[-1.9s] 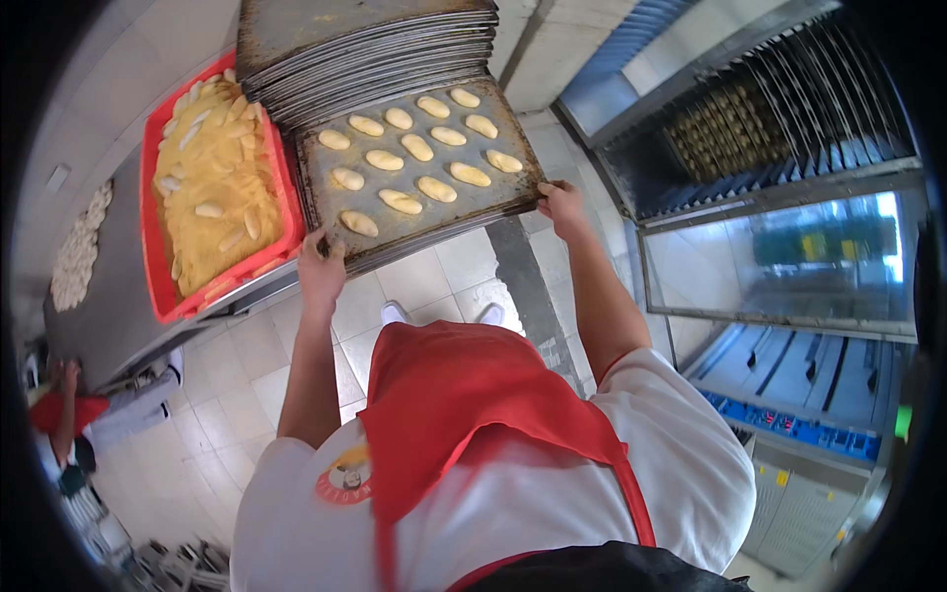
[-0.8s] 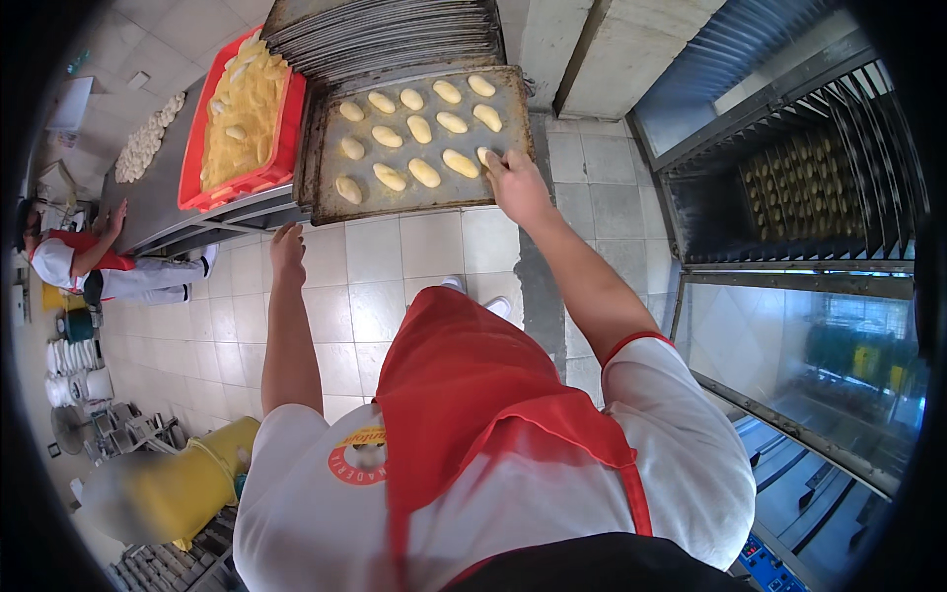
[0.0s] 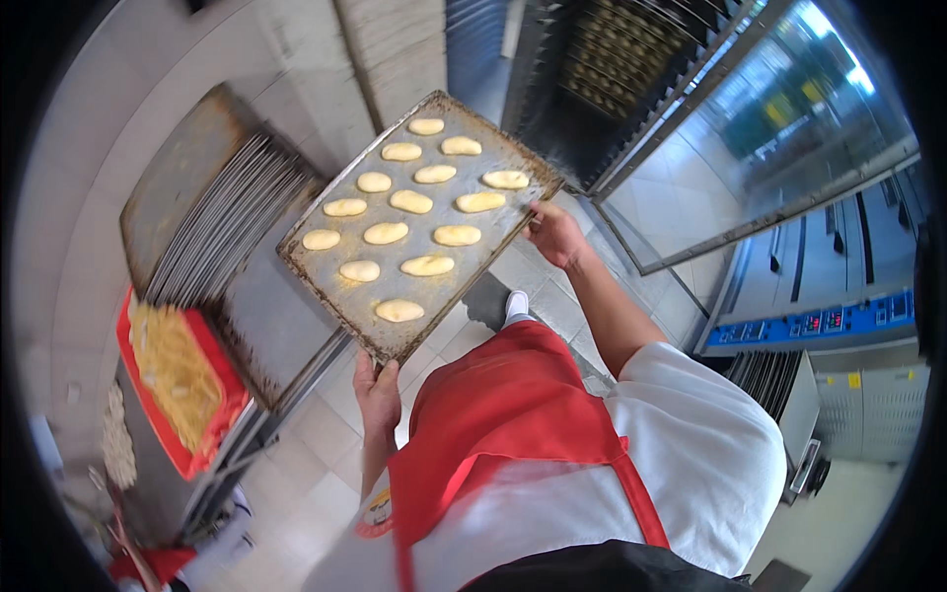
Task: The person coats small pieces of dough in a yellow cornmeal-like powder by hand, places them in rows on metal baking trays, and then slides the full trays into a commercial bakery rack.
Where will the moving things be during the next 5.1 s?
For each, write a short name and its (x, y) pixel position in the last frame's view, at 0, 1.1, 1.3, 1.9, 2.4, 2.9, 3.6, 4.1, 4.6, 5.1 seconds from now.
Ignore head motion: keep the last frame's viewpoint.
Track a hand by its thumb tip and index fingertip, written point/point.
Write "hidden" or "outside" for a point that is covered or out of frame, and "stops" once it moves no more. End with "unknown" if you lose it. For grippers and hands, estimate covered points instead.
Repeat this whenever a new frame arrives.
metal baking tray with rows of dough: (416, 222) (451, 203) (450, 192) (465, 119) (505, 46) hidden hidden hidden hidden hidden
left hand: (396, 362)/(375, 330) (373, 286)/(371, 269) (364, 271)/(362, 254) (361, 180)/(350, 175) (351, 394)/(336, 392) (442, 555)/(445, 555) outside unknown
right hand: (530, 202)/(525, 202) (481, 275)/(484, 271) (475, 277)/(477, 273) (487, 176)/(486, 171) (475, 170)/(469, 167) (604, 345)/(600, 340) unknown

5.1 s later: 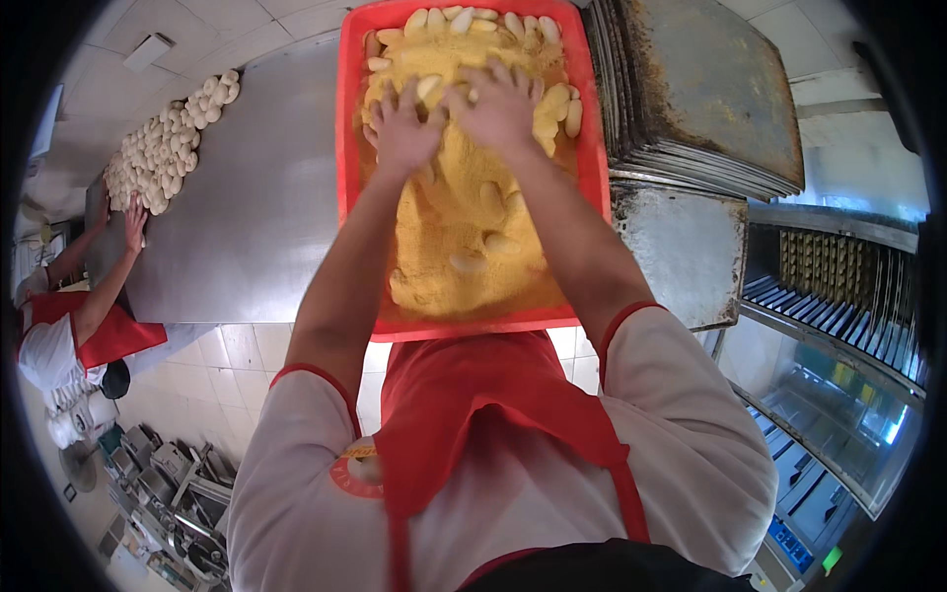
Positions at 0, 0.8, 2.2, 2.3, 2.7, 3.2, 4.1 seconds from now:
handful of coated dough pieces: hidden hidden (600, 291) (659, 286) (725, 223) (750, 224) (743, 227)
handful of coated dough pieces: hidden hidden (427, 201) (422, 195) (640, 204) (675, 207) (631, 211)
left hand: (433, 118)/(401, 86) (422, 176)/(410, 151) (432, 211)/(428, 180) (441, 205)/(435, 174) (642, 200)/(629, 187) (685, 203)/(675, 190) (639, 180)/(642, 176)
right hand: (453, 104)/(467, 75) (531, 176)/(539, 157) (575, 239)/(572, 228) (629, 237)/(622, 227) (675, 212)/(678, 198) (707, 213)/(704, 197) (703, 215)/(704, 204)

